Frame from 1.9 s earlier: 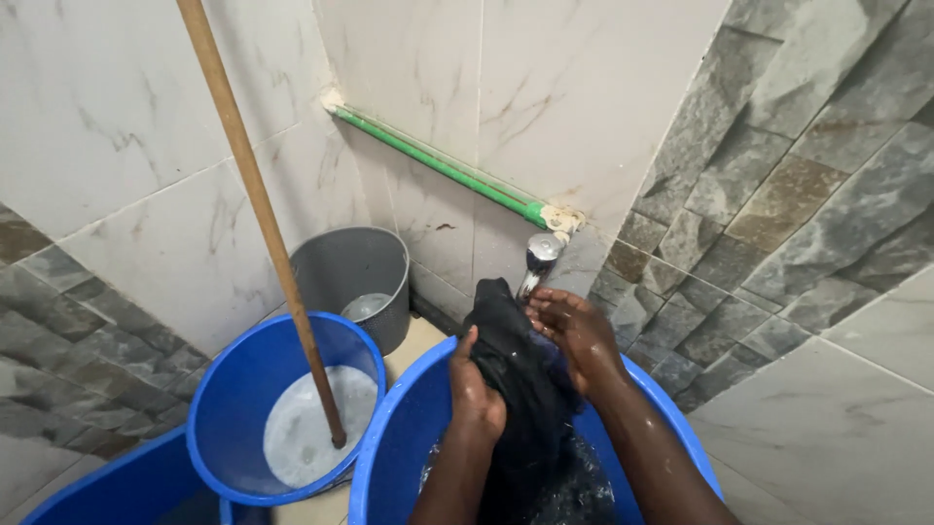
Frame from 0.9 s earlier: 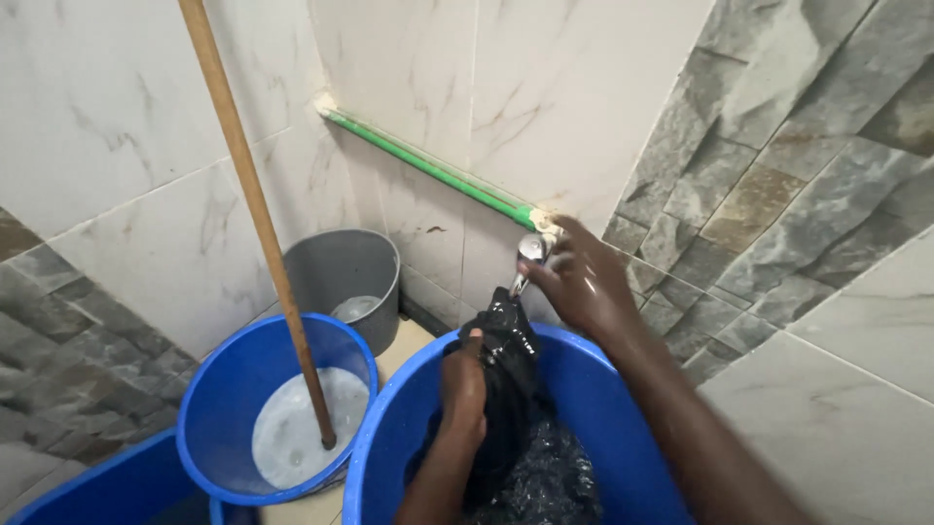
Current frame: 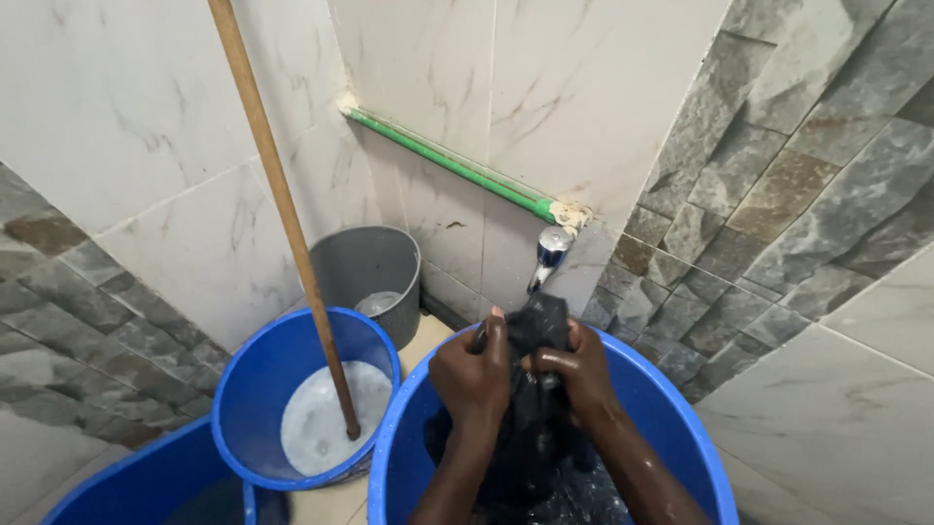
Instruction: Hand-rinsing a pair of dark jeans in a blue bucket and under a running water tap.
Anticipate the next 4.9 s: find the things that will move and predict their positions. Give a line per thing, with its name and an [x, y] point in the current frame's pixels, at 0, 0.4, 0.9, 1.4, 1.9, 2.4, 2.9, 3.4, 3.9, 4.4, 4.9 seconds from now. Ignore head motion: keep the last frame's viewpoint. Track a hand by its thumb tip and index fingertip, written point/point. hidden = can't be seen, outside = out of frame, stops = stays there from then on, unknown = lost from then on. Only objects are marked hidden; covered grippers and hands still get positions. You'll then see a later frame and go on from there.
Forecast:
dark jeans: [531, 408] [537, 409] [571, 437] [573, 459] [557, 426] [555, 468] [512, 405] [537, 418] [558, 397] [575, 367] [566, 348]
left hand: [492, 316]/[481, 346] [558, 383]/[554, 334] [600, 421]/[594, 355] [609, 427]/[594, 379] [580, 447]/[582, 380] [578, 413]/[563, 408] [513, 343]/[492, 350] [570, 376]/[561, 355] [536, 355]/[572, 333] [591, 436]/[597, 368] [589, 408]/[580, 385]
right hand: [520, 364]/[529, 333] [547, 354]/[543, 313] [567, 351]/[535, 310] [549, 337]/[571, 349] [563, 359]/[527, 330] [522, 361]/[516, 361] [498, 454]/[526, 330] [527, 397]/[528, 374] [543, 440]/[533, 356] [541, 371]/[552, 324] [533, 355]/[549, 313]

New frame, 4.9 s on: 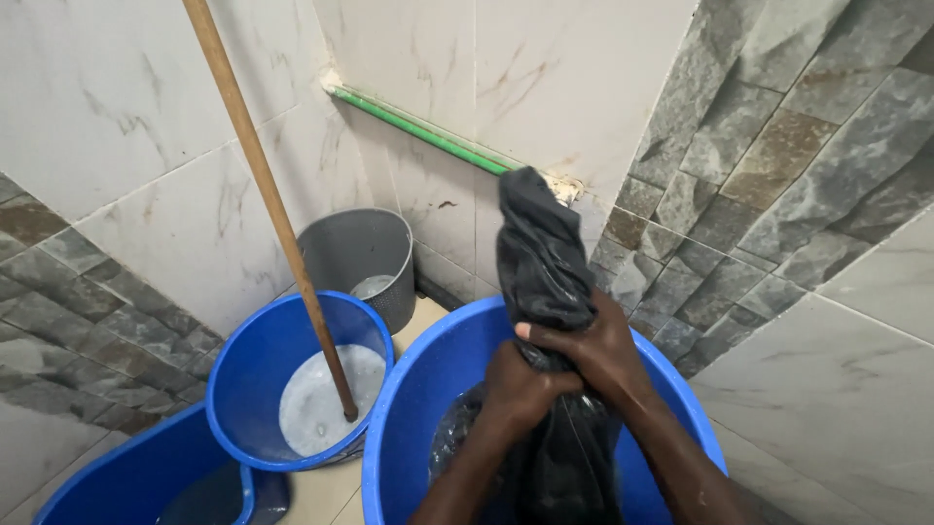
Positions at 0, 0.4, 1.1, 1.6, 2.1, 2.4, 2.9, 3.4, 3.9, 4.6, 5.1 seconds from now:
dark jeans: [556, 321] [497, 307] [514, 313] [489, 316] [483, 310] [481, 310] [473, 301] [458, 296] [456, 295] [465, 301] [464, 306]
left hand: [579, 380]/[571, 359] [534, 320]/[520, 308] [559, 377]/[524, 321] [565, 400]/[558, 345] [538, 353]/[512, 315] [517, 336]/[493, 300] [535, 336]/[510, 301] [528, 324]/[510, 302] [510, 307]/[479, 279] [526, 319]/[500, 297] [511, 335]/[495, 310]
right hand: [521, 327]/[538, 286] [500, 411]/[545, 287] [518, 384]/[524, 322] [523, 369]/[513, 274] [534, 380]/[535, 281] [609, 369]/[582, 284] [529, 392]/[519, 303] [502, 357]/[524, 322] [545, 333]/[568, 264] [527, 378]/[526, 308] [509, 364]/[519, 310]

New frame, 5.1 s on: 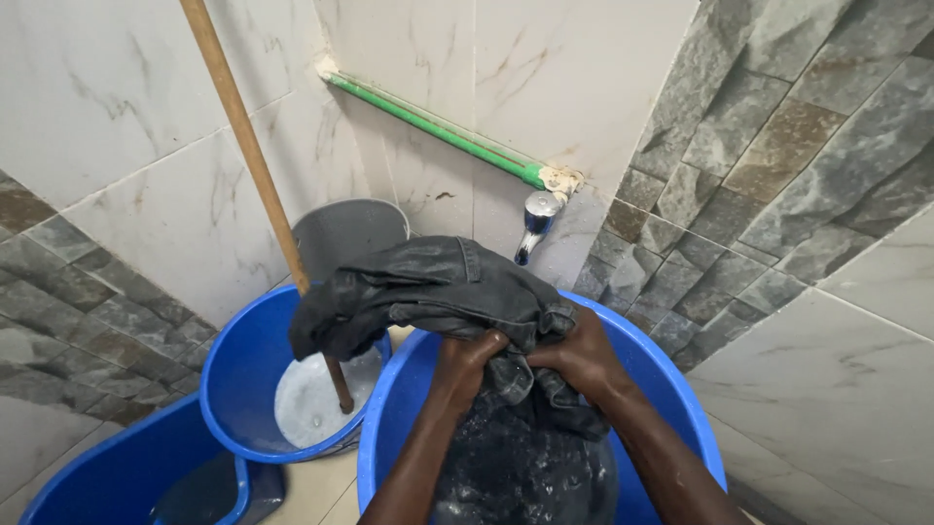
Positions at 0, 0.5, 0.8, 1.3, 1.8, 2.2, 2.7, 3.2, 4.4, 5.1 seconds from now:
dark jeans: [460, 296] [463, 299] [453, 293] [448, 287] [446, 288] [446, 289] [435, 292] [431, 305] [437, 325] [423, 330]
left hand: [508, 326]/[492, 301] [542, 344]/[520, 303] [530, 312]/[516, 291] [512, 297]/[489, 284] [505, 293]/[473, 272] [518, 297]/[484, 273] [493, 280]/[461, 260] [481, 253]/[462, 261] [476, 288]/[482, 313] [483, 314]/[490, 322]
right hand: [505, 355]/[515, 301] [515, 345]/[535, 306] [506, 338]/[519, 296] [552, 380]/[549, 311] [510, 358]/[501, 326] [509, 392]/[507, 344] [495, 369]/[509, 339] [563, 340]/[566, 309] [544, 330]/[540, 289] [466, 385]/[486, 284]

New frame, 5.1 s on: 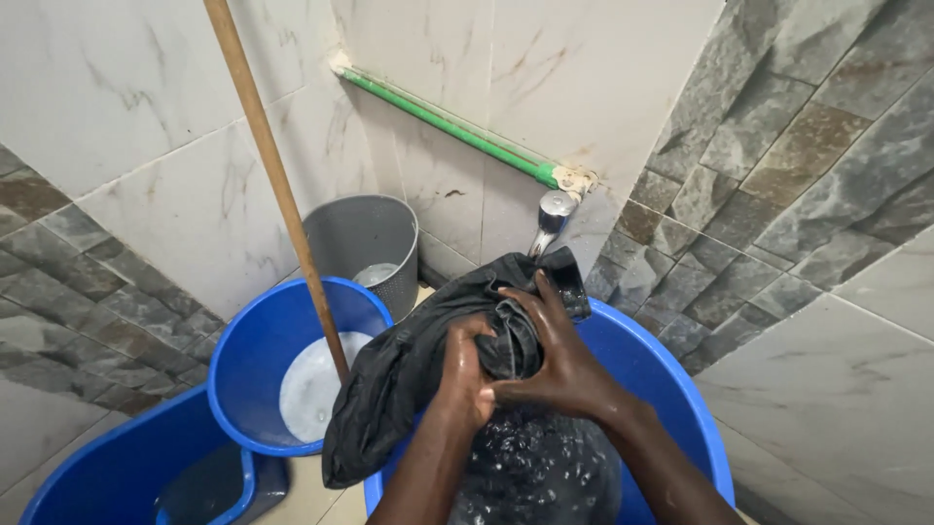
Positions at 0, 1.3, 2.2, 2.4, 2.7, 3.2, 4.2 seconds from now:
dark jeans: [435, 332] [443, 320] [462, 335] [472, 326] [458, 324] [436, 318] [447, 312]
left hand: [494, 318]/[501, 325] [501, 322]/[487, 309] [528, 339]/[528, 345] [535, 351]/[530, 342] [527, 328]/[527, 337] [502, 310]/[466, 296] [514, 333]/[494, 323]
right hand: [479, 390]/[500, 288] [535, 346]/[585, 269] [506, 374]/[497, 317] [506, 377]/[501, 309] [488, 371]/[496, 305] [496, 359]/[547, 290] [479, 386]/[482, 323]

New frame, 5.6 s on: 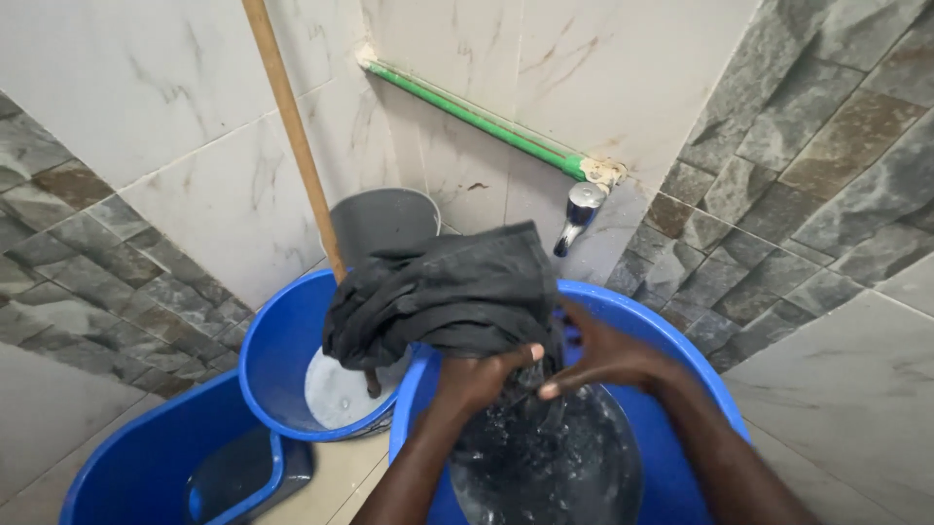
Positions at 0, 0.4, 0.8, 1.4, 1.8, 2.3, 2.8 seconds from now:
dark jeans: [460, 303] [506, 324] [540, 320] [541, 363] [580, 396] [567, 386] [575, 388]
left hand: [544, 338]/[521, 318] [560, 412]/[566, 340] [511, 329]/[529, 295] [503, 319]/[525, 295] [592, 350]/[614, 355] [595, 361]/[591, 322] [588, 341]/[604, 367]
right hand: [525, 393]/[535, 291] [561, 337]/[552, 282] [589, 313]/[584, 285] [596, 263]/[575, 262] [576, 280]/[557, 290] [565, 278]/[565, 255] [607, 262]/[593, 243]

